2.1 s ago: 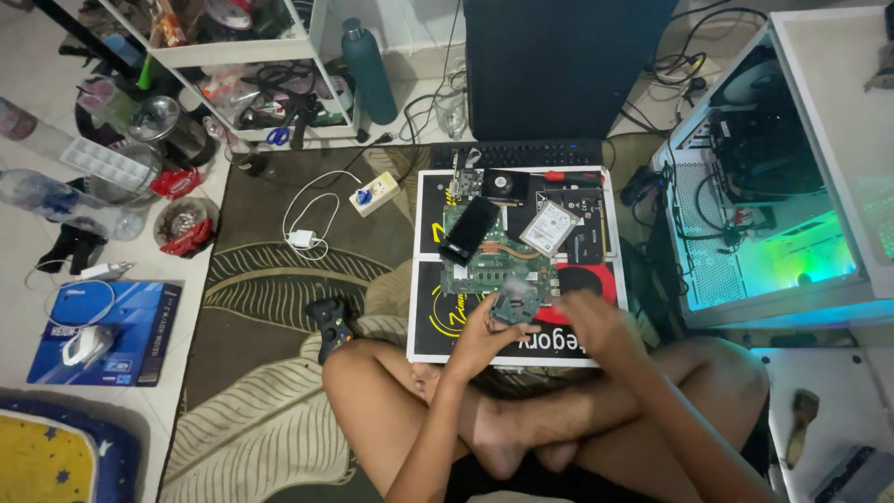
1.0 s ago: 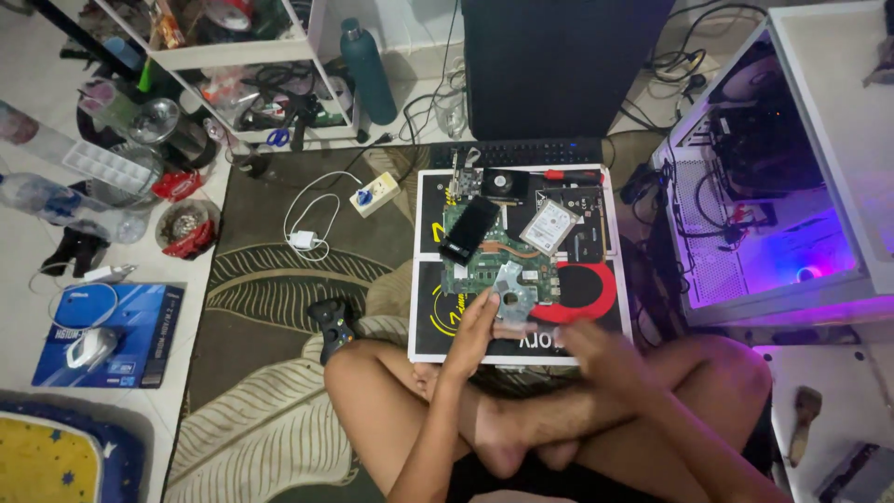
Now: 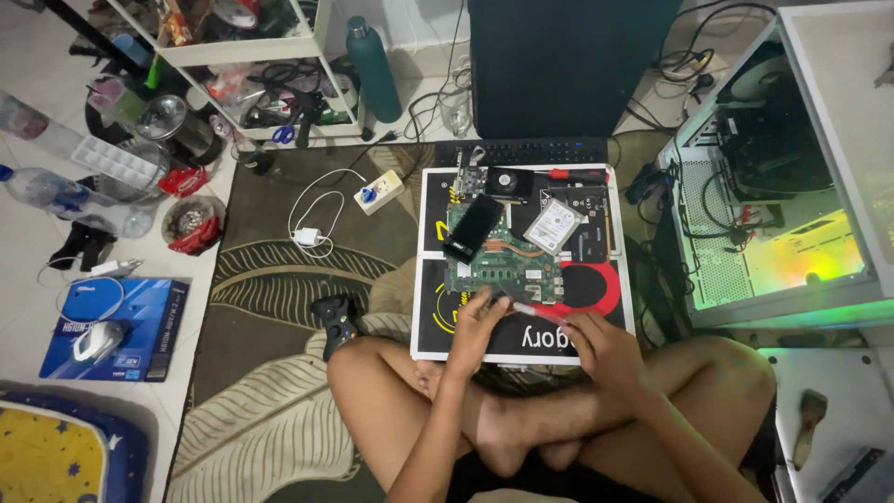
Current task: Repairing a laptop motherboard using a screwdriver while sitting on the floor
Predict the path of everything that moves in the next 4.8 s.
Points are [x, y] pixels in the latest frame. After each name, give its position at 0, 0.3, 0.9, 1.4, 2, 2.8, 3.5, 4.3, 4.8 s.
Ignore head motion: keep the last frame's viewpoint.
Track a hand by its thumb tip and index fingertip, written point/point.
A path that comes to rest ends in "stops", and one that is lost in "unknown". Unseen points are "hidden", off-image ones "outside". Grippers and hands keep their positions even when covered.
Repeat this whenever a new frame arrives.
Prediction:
left hand: [511, 300]/[510, 286] [505, 299]/[495, 286] [496, 290]/[507, 282] [490, 295]/[499, 284] [495, 292]/[506, 296] [496, 292]/[506, 282] [491, 295]/[500, 290] [491, 294]/[495, 299] [484, 290]/[489, 286]
right hand: [561, 327]/[562, 323] [563, 327]/[558, 320] [567, 327]/[562, 320] [560, 330]/[559, 327] [567, 325]/[563, 322] [561, 322]/[555, 317] [569, 318]/[561, 314] [554, 346]/[543, 336] [557, 319]/[550, 309]

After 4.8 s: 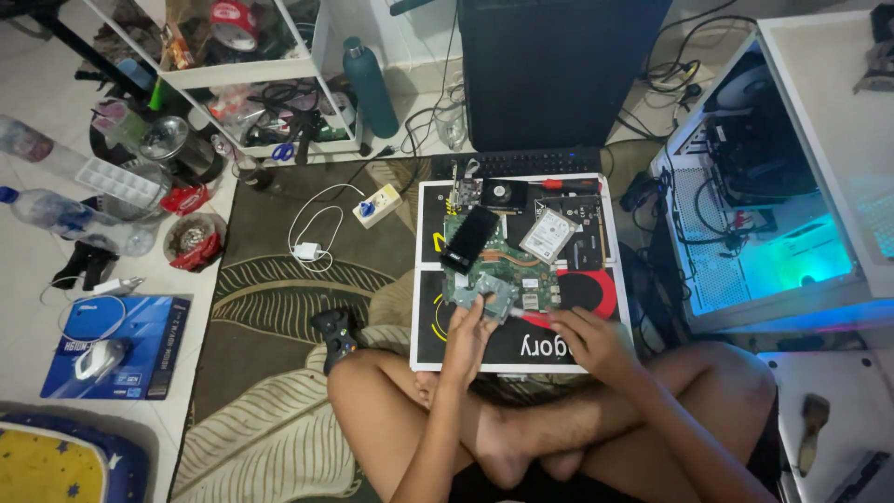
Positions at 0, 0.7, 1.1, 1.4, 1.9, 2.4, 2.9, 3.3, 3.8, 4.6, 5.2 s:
small blue-green circuit board: [486, 296] [485, 296] [487, 298] [489, 295] [498, 300] [514, 307] [509, 303] [510, 304] [509, 305] [493, 294] [498, 295]
red-handled toothbrush: [542, 317] [548, 312] [554, 302] [554, 301] [572, 284] [544, 300] [536, 308] [545, 298] [532, 310] [535, 302] [552, 286]
left hand: [479, 300]/[483, 296] [500, 303]/[492, 289] [499, 307]/[489, 294] [496, 306]/[486, 291] [505, 312]/[487, 283] [522, 316]/[508, 291] [511, 315]/[498, 296] [514, 315]/[501, 297] [514, 315]/[500, 295] [485, 297]/[478, 282] [496, 305]/[487, 279]
right hand: [551, 327]/[544, 317] [558, 315]/[553, 311] [564, 312]/[559, 307] [564, 313]/[559, 308] [588, 301]/[582, 293] [553, 304]/[556, 300] [547, 314]/[546, 309] [557, 308]/[554, 306] [542, 314]/[543, 310] [547, 310]/[549, 305] [567, 299]/[559, 292]

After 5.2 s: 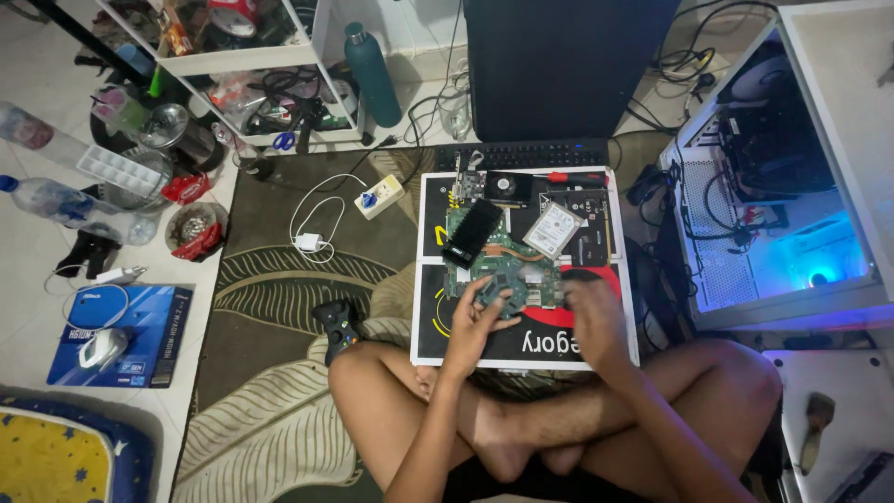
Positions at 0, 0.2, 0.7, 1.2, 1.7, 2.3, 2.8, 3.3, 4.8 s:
red-handled toothbrush: [557, 284] [546, 283] [522, 313] [533, 312] [546, 288] [543, 294] [522, 312] [532, 301] [519, 316]
left hand: [500, 303]/[492, 276] [510, 313]/[492, 279] [510, 317]/[494, 281] [516, 321]/[498, 282] [520, 322]/[503, 281] [520, 321]/[504, 284] [518, 321]/[502, 285] [474, 292]/[486, 275] [480, 295]/[488, 278]
right hand: [573, 297]/[565, 290] [565, 306]/[556, 296] [543, 321]/[534, 314] [548, 317]/[537, 312] [560, 308]/[552, 302] [550, 311]/[546, 305] [537, 322]/[532, 316] [551, 317]/[541, 305] [538, 321]/[533, 323]

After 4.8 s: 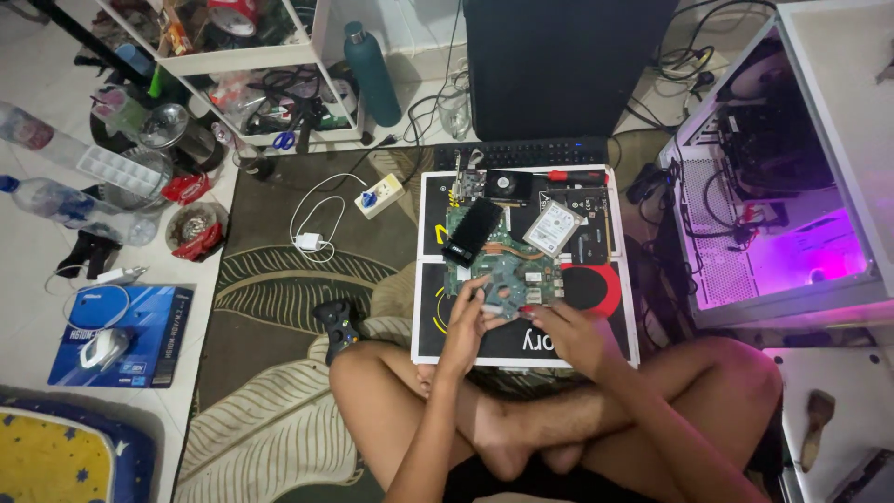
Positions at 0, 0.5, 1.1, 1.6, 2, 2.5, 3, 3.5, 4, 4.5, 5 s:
red-handled toothbrush: [520, 313] [526, 309] [538, 299] [537, 302] [554, 277] [551, 279] [544, 288] [538, 301] [539, 301] [547, 290] [551, 285]
left hand: [481, 292]/[489, 275] [514, 316]/[497, 274] [519, 316]/[501, 275] [518, 319]/[501, 281] [522, 319]/[505, 280] [521, 319]/[502, 280] [520, 318]/[502, 282] [519, 320]/[501, 282] [519, 317]/[504, 282] [520, 320]/[503, 279] [513, 307]/[502, 294]
right hand: [539, 318]/[533, 320] [543, 316]/[536, 313] [551, 310]/[543, 308] [549, 315]/[539, 303] [566, 293]/[564, 285] [563, 298]/[558, 291] [556, 303]/[550, 299] [554, 311]/[545, 307] [542, 312]/[539, 308] [553, 301]/[555, 294] [564, 297]/[562, 294]

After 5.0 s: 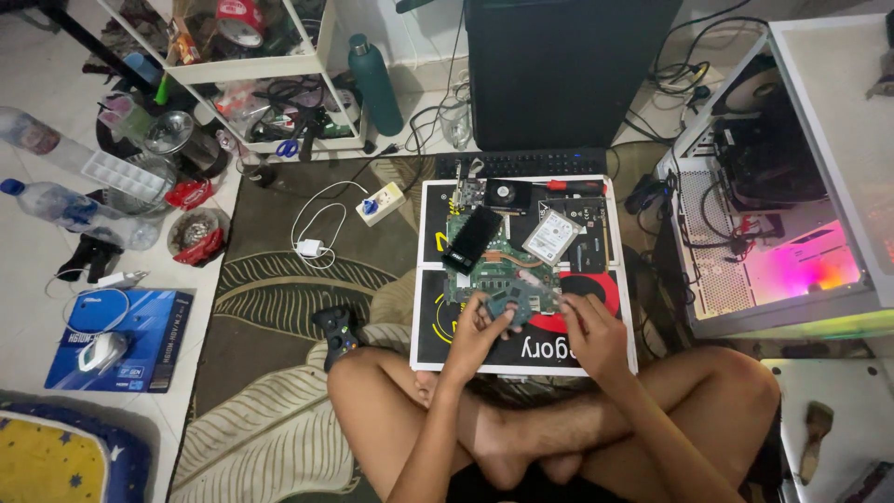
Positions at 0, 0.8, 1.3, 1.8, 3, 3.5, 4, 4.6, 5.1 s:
small blue-green circuit board: [508, 305] [490, 327] [493, 309] [494, 315] [494, 320] [495, 320] [495, 321] [480, 315] [482, 313]
red-handled toothbrush: [549, 292] [551, 290] [541, 302] [538, 308] [530, 303] [513, 326] [517, 316] [513, 341] [511, 338]
left hand: [512, 314]/[501, 301] [493, 302]/[485, 303] [459, 275]/[512, 274] [469, 279]/[512, 283] [478, 281]/[513, 286] [477, 280]/[525, 286] [477, 281]/[526, 284] [452, 278]/[496, 279] [459, 278]/[495, 281]
right hand: [562, 305]/[560, 301] [560, 305]/[557, 302] [552, 306]/[560, 301] [549, 310]/[554, 307] [543, 316]/[543, 307] [533, 334]/[530, 325] [532, 326]/[530, 321] [533, 343]/[531, 337] [534, 339]/[529, 332]

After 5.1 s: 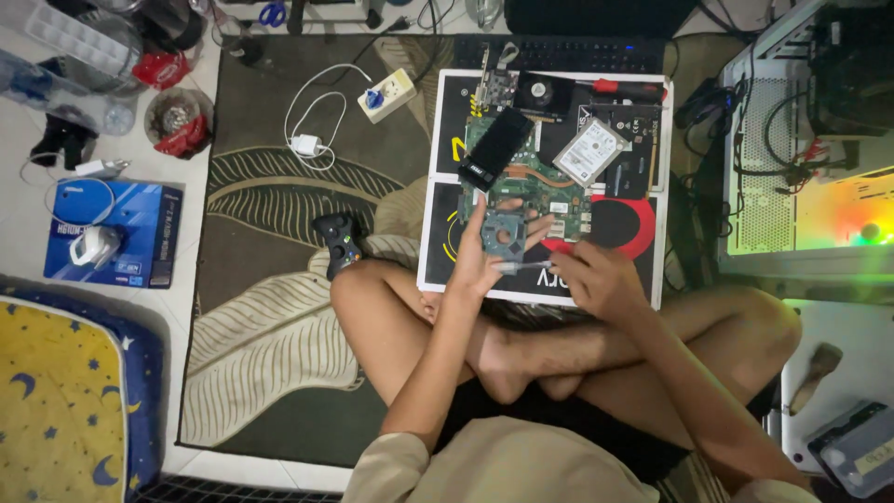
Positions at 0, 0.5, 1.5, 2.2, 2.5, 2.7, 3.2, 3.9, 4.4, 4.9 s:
small blue-green circuit board: [503, 236] [513, 244] [518, 247] [517, 247] [517, 249] [517, 249] [517, 245] [519, 247] [520, 239] [533, 246]
red-handled toothbrush: [532, 264] [540, 246] [544, 237] [531, 254] [538, 246] [547, 234] [544, 234] [542, 236] [582, 228] [590, 231]
left hand: [480, 194]/[522, 200] [490, 198]/[538, 209] [462, 201]/[556, 200] [460, 202]/[552, 199] [466, 201]/[554, 201] [481, 199]/[549, 197] [482, 197]/[544, 194] [491, 200]/[546, 194] [504, 214]/[522, 182] [569, 276]/[552, 215]
right hand: [558, 268]/[552, 259] [564, 259]/[555, 256] [558, 251]/[560, 247] [554, 263]/[556, 252] [561, 257]/[564, 247] [569, 249]/[570, 240] [563, 246]/[566, 235] [557, 252]/[560, 241] [605, 246]/[598, 232] [595, 229]/[592, 239]

